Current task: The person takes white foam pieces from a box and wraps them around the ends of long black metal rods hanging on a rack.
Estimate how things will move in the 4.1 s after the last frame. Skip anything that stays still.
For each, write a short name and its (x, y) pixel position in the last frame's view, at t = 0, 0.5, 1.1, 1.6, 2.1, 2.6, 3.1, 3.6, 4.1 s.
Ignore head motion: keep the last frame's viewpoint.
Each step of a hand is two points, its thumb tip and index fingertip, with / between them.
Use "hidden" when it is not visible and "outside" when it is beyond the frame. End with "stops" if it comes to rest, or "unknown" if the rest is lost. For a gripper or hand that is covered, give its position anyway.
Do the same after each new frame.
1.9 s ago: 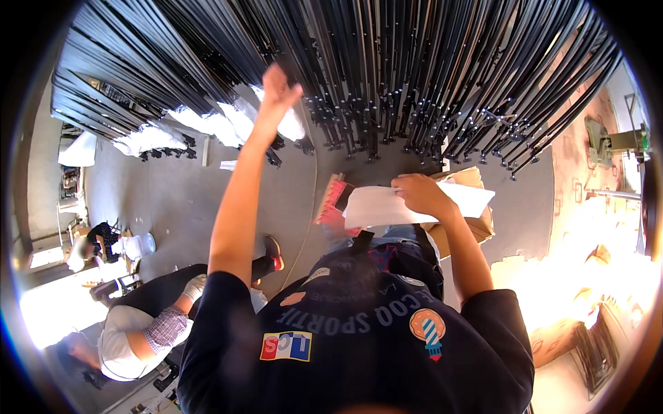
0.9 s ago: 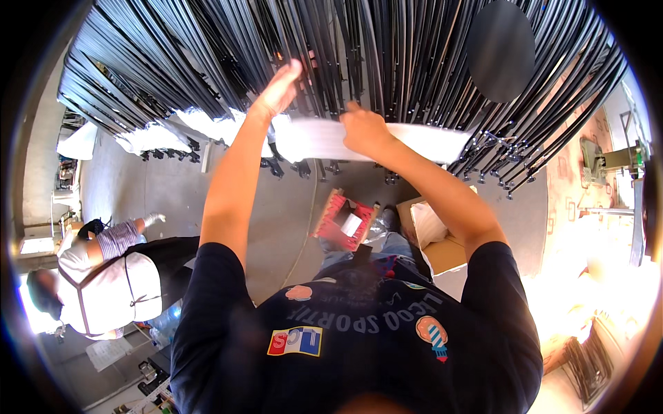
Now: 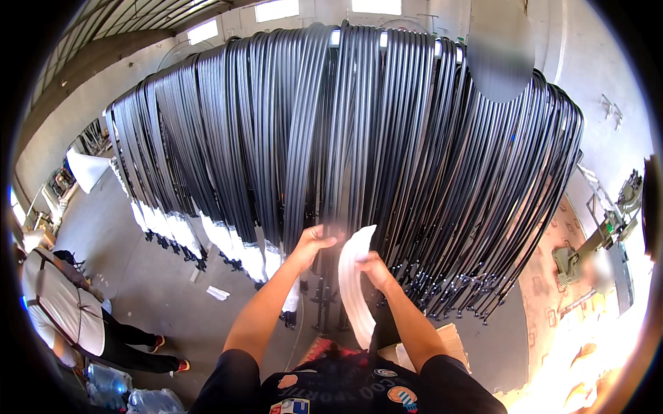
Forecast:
white foam sheet: (352, 285) (374, 295) (368, 310) (378, 318) (355, 321) (365, 316) (355, 320) (355, 325) (375, 330)
bundle of long black metal rods: (340, 166) (338, 232) (338, 269) (335, 270) (349, 255) (343, 250) (346, 242) (350, 226) (378, 204)
left hand: (337, 240)/(339, 231) (339, 250)/(341, 236) (338, 278)/(345, 266) (327, 286)/(334, 275) (349, 293)/(354, 284) (343, 296)/(346, 280) (339, 296)/(345, 290) (352, 297)/(352, 290) (357, 302)/(358, 294)
right hand: (355, 264)/(349, 260) (370, 270)/(354, 273) (369, 301)/(358, 299) (376, 311)/(359, 299) (361, 310)/(354, 299) (364, 311)/(356, 307) (357, 311)/(351, 303) (363, 315)/(362, 312) (374, 314)/(371, 303)

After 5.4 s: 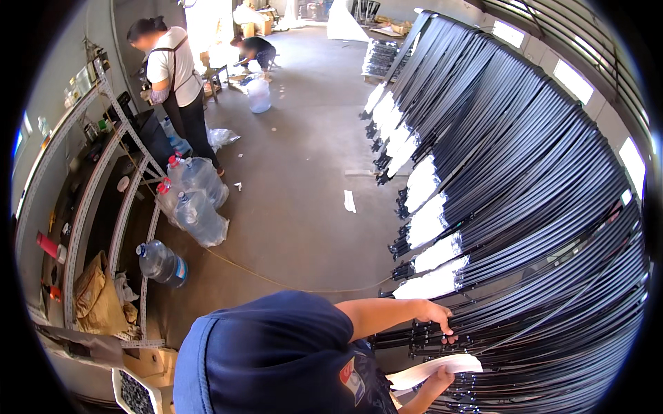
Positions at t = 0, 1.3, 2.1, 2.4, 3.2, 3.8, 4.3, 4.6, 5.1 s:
white foam sheet: (430, 371) (398, 390) (396, 366) (408, 363) (401, 362) (408, 361) (390, 350) (393, 348) (402, 344)
bundle of long black metal rods: (539, 305) (481, 313) (482, 305) (510, 289) (487, 304) (462, 315) (465, 316) (470, 315) (466, 304)
left hand: (450, 336)/(455, 337) (448, 329)/(448, 335) (408, 318)/(441, 322) (409, 314)/(436, 319) (420, 306)/(432, 315) (417, 314)/(435, 319) (421, 311)/(438, 320) (424, 314)/(440, 324) (406, 316)/(420, 322)
right hand: (443, 366)/(447, 359) (400, 363)/(406, 363) (412, 339)/(412, 340) (413, 337)/(414, 339) (420, 338)/(421, 338) (422, 334)/(423, 335) (407, 342)/(409, 344) (408, 335)/(411, 342) (413, 331)/(417, 333)

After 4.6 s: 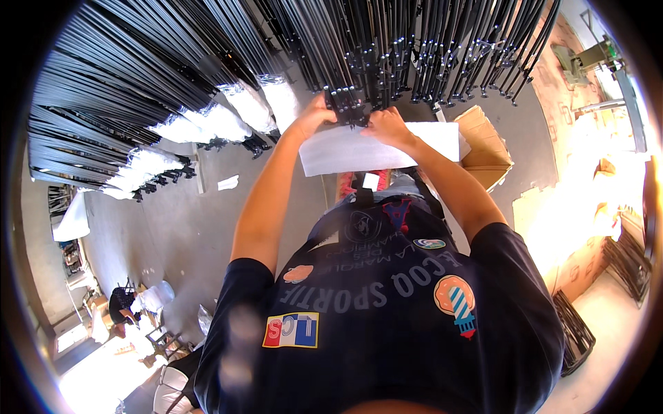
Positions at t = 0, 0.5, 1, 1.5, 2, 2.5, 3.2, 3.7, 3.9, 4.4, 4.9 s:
white foam sheet: (380, 149) (375, 139) (381, 141) (385, 135) (380, 134) (391, 135) (404, 137) (398, 138) (391, 145) (391, 141) (389, 135)
bundle of long black metal rods: (336, 54) (321, 58) outside outside outside outside outside (341, 0) (331, 3) outside outside
left hand: (331, 121)/(347, 94) (338, 136)/(345, 117) (366, 126)/(367, 110) (365, 118)/(371, 109) (363, 109)/(366, 99) (370, 115)/(372, 95) (376, 120)/(361, 90) (375, 120)/(361, 97) (375, 122)/(365, 99) (370, 122)/(362, 99) (368, 120)/(362, 108)
right hand: (363, 131)/(373, 126) (358, 126)/(360, 120) (392, 120)/(390, 112) (396, 103)/(396, 99) (392, 99)/(394, 94) (390, 104)/(387, 99) (394, 111)/(389, 103) (390, 122)/(385, 110) (386, 122)/(384, 111) (387, 125)/(382, 116) (392, 107)/(393, 106)

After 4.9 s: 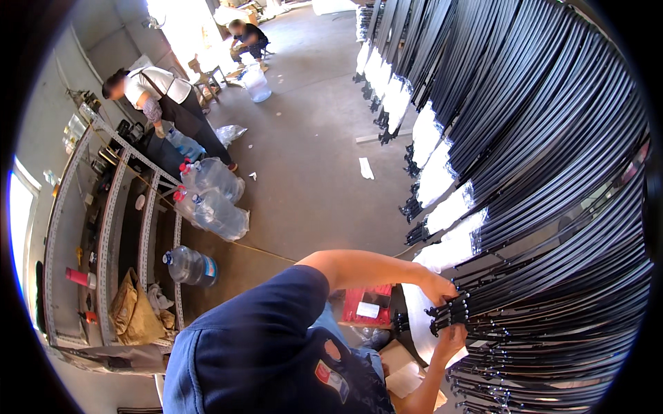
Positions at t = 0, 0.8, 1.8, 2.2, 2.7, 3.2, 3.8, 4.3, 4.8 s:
white foam sheet: (424, 327) (453, 315) (460, 313) (470, 299) (441, 281) (436, 277) (439, 271) (447, 278) (443, 266)
bundle of long black metal rods: (544, 267) (486, 286) (497, 274) (496, 265) (501, 268) (551, 245) (502, 265) (489, 278) (493, 263)
left hand: (437, 309)/(447, 303) (454, 284)/(464, 285) (473, 282)/(475, 281) (454, 288)/(473, 282) (459, 275)/(471, 274) (450, 274)/(456, 266) (425, 275)/(435, 253) (433, 314)/(435, 306) (431, 311)/(435, 302)
right hand: (449, 327)/(450, 328) (469, 311)/(469, 314) (471, 307)/(473, 310) (452, 302)/(458, 299) (456, 298)/(463, 284) (461, 295)/(466, 285) (460, 291)/(465, 282) (453, 307)/(466, 282) (447, 302)/(460, 276)

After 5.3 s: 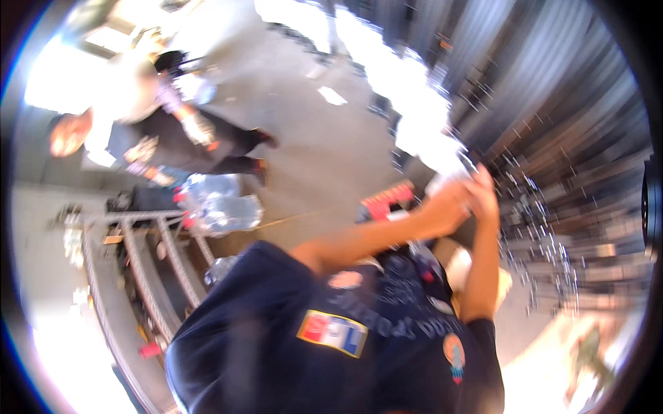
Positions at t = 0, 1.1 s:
white foam sheet: (445, 166) (451, 190)
bundle of long black metal rods: (508, 88) (480, 122)
left hand: (464, 213)/(473, 194) (470, 185)/(463, 177)
right hand: (469, 182)/(469, 162) (462, 180)/(458, 152)

